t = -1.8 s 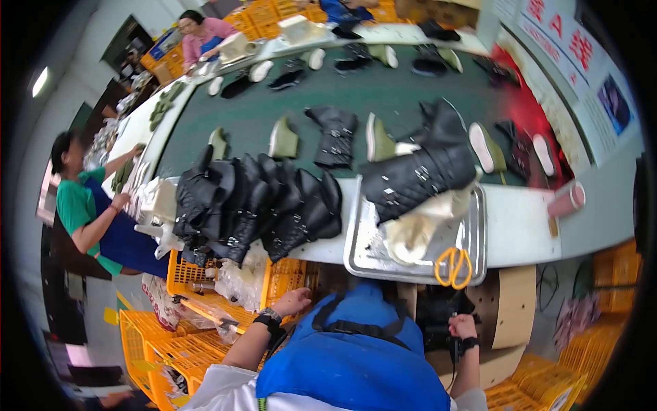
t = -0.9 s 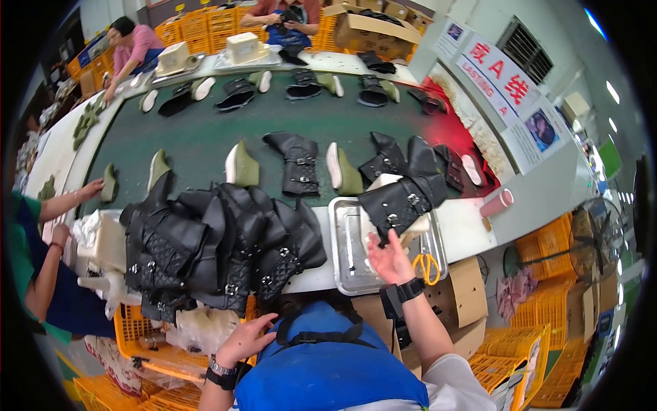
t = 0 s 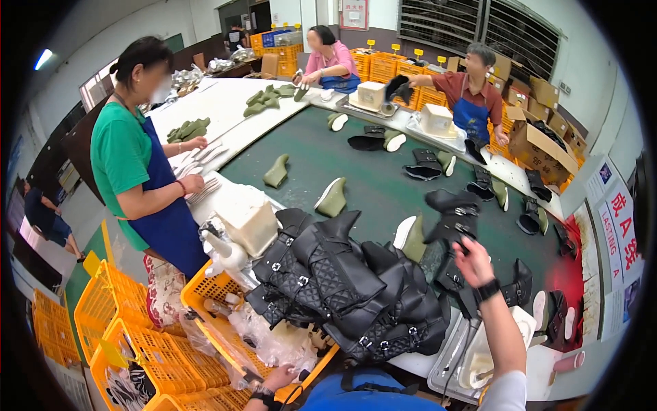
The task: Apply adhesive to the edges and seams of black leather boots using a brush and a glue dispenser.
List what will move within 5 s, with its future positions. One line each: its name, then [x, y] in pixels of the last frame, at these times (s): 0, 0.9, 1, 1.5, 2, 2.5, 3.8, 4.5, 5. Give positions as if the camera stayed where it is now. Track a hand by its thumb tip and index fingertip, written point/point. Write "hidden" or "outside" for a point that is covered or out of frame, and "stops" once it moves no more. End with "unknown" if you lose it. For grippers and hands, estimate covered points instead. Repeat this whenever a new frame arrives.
black buckled leather boot upper: [454, 218] [381, 189] stops
black buckled leather boot upper: [334, 265] [334, 265] [334, 265] [334, 265] [333, 277] [336, 266] [473, 377] [484, 379] [449, 350]
left hand: [298, 377]/[294, 369] [301, 296]/[306, 279] [282, 247]/[290, 233] [301, 243]/[305, 239] [311, 275]/[301, 282] [337, 297]/[332, 293] [434, 402]/[463, 357] outside/[447, 404] [419, 383]/[435, 344]
right hand: [466, 238]/[463, 240] [409, 280]/[405, 271] [407, 283]/[403, 273] [386, 269]/[393, 252] [370, 280]/[381, 267] [375, 275]/[375, 256] outside/[486, 391] outside/[468, 395] [514, 385]/[516, 380]

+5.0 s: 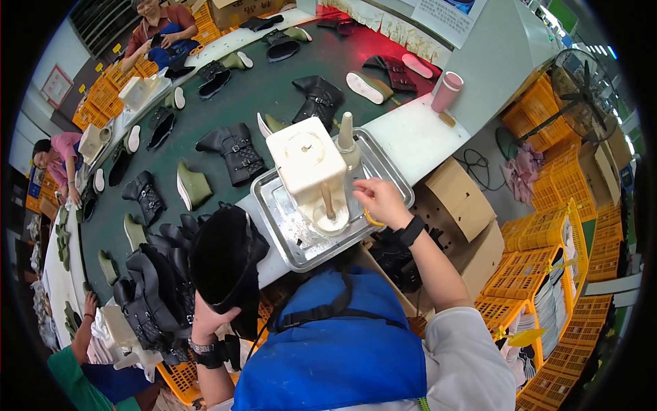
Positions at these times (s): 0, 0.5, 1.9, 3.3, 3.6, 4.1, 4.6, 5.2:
black buckled leather boot upper: [226, 262] [245, 260] [273, 270] [279, 243] [266, 234] [246, 222] [238, 209] [251, 227]
wooden-handled glue brush: [327, 200] [326, 201] [322, 211] [315, 203] [309, 205] [300, 208] [296, 219] [297, 195]
left hand: [237, 312]/[213, 271] [246, 309]/[238, 266] [257, 317]/[265, 274] [276, 278]/[255, 238] [269, 267]/[240, 228] [256, 254]/[226, 218] [245, 242]/[222, 212] [253, 259]/[231, 222]
right hand: [356, 195]/[357, 186] [322, 207]/[330, 199] [315, 220]/[310, 212] [308, 203]/[314, 199] [304, 205]/[309, 200] [298, 207]/[297, 204] [290, 223]/[290, 224] [294, 193]/[294, 188]

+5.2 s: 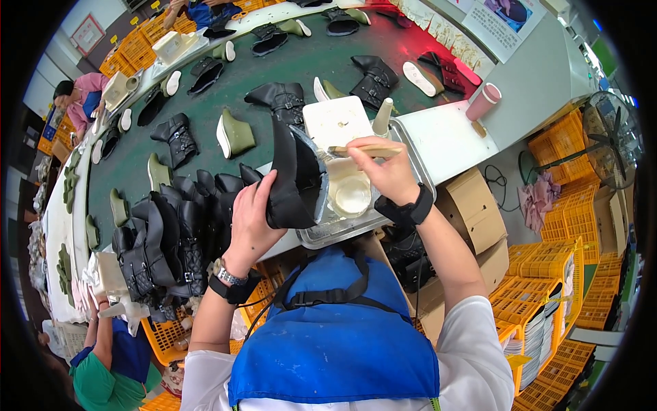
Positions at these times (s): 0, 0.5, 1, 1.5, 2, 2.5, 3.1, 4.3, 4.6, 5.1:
black buckled leather boot upper: [296, 180] [251, 209] [273, 237] [283, 250] [283, 248] [285, 250] [274, 187] [266, 175] [261, 184] [263, 223]
wooden-handled glue brush: [361, 152] [362, 192] [381, 174] [311, 208] [333, 191] [346, 188] [396, 168] [354, 194] [362, 185] [374, 197]
left hand: [284, 219]/[273, 172] [234, 232]/[249, 193] [244, 257]/[277, 224] [255, 262]/[294, 228] [252, 265]/[290, 230] [256, 272]/[291, 237] [266, 243]/[239, 183] [273, 224]/[238, 184] [280, 247]/[238, 192] [257, 287]/[256, 231]
right hand: [349, 154]/[350, 150] [355, 197]/[360, 195] [377, 173]/[375, 177] [310, 217]/[294, 204] [331, 198]/[322, 188] [341, 195]/[336, 189] [400, 159]/[387, 159] [349, 188]/[353, 191] [356, 186]/[363, 188] [366, 200]/[369, 200]

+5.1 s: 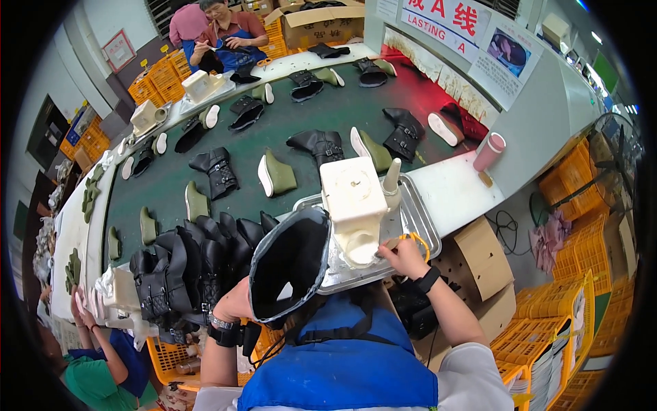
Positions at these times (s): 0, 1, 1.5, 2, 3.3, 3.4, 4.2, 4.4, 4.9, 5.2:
black buckled leather boot upper: [287, 265] [304, 286] [308, 276] [309, 263] [310, 230] [305, 227] [273, 189] [243, 179] [176, 192] [176, 192]
wooden-handled glue brush: [388, 247] [384, 214] [382, 211] [375, 234] [375, 242] [373, 240] hidden hidden hidden hidden
left hand: [278, 320]/[280, 271] [280, 325]/[290, 271] [292, 316]/[295, 266] [292, 305]/[283, 259] [300, 288]/[265, 238] [297, 285]/[262, 236] [251, 263]/[221, 231] [207, 307]/[191, 289] [195, 348]/[185, 340] [192, 335]/[183, 326]
right hand: [381, 249]/[384, 249] [375, 216]/[376, 214] [372, 215]/[374, 215] [369, 233]/[375, 236] [369, 246]/[375, 246] [368, 247]/[374, 247] [298, 233]/[286, 204] [238, 198]/[233, 183] [169, 181]/[177, 180] [176, 206]/[179, 208]

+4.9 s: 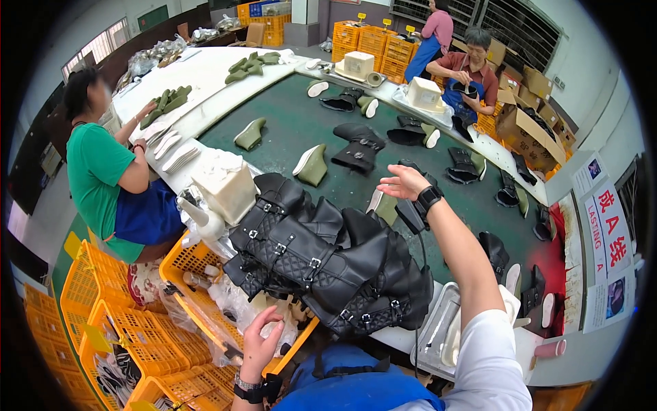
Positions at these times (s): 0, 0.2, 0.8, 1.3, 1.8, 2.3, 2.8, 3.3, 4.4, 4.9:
bunch of black leather boot uppers: [388, 303] [388, 303] [388, 303] [388, 303] [389, 292] [380, 298] [389, 300] [498, 379] [438, 402] [438, 402]
black buckled leather boot upper: [303, 257] [303, 257] [310, 254] [319, 252] [320, 249] [318, 250] [321, 247] [326, 246] [330, 247] [321, 256]
left hand: [281, 326]/[275, 308] [292, 313]/[288, 297] [300, 277]/[303, 280] [311, 271]/[319, 270] [318, 268]/[325, 268] [317, 275]/[325, 273] [312, 269]/[322, 266] [301, 264]/[311, 264] [309, 266]/[314, 259] [331, 274]/[329, 267]
right hand: [390, 166]/[388, 167] [396, 204]/[389, 203] [395, 314]/[388, 314] [422, 292]/[438, 286] [397, 268]/[407, 273] [386, 279]/[388, 279] [406, 288]/[413, 284] [519, 395]/[528, 386] [497, 386]/[491, 384] [404, 286]/[405, 269]

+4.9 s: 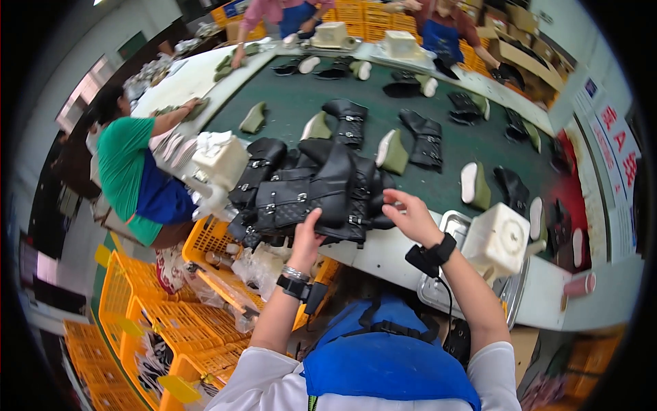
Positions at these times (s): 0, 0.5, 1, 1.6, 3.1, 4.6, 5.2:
wooden-handled glue brush: hidden hidden hidden hidden [506, 296] [529, 297] [526, 264]
black buckled leather boot upper: [308, 195] [305, 191] [391, 209] [403, 254] [441, 267] [453, 296] [472, 297]
left hand: [318, 210]/[319, 207] [299, 216]/[309, 211] [405, 248]/[402, 234] [403, 299]/[413, 238] [419, 295]/[434, 261] [409, 317]/[457, 287] [437, 308]/[473, 285]
right hand: [386, 209]/[386, 194] [379, 196]/[376, 182] [435, 242]/[433, 221] [414, 271]/[415, 263] [505, 292]/[506, 295] [525, 297]/[526, 290] [524, 263]/[523, 270]

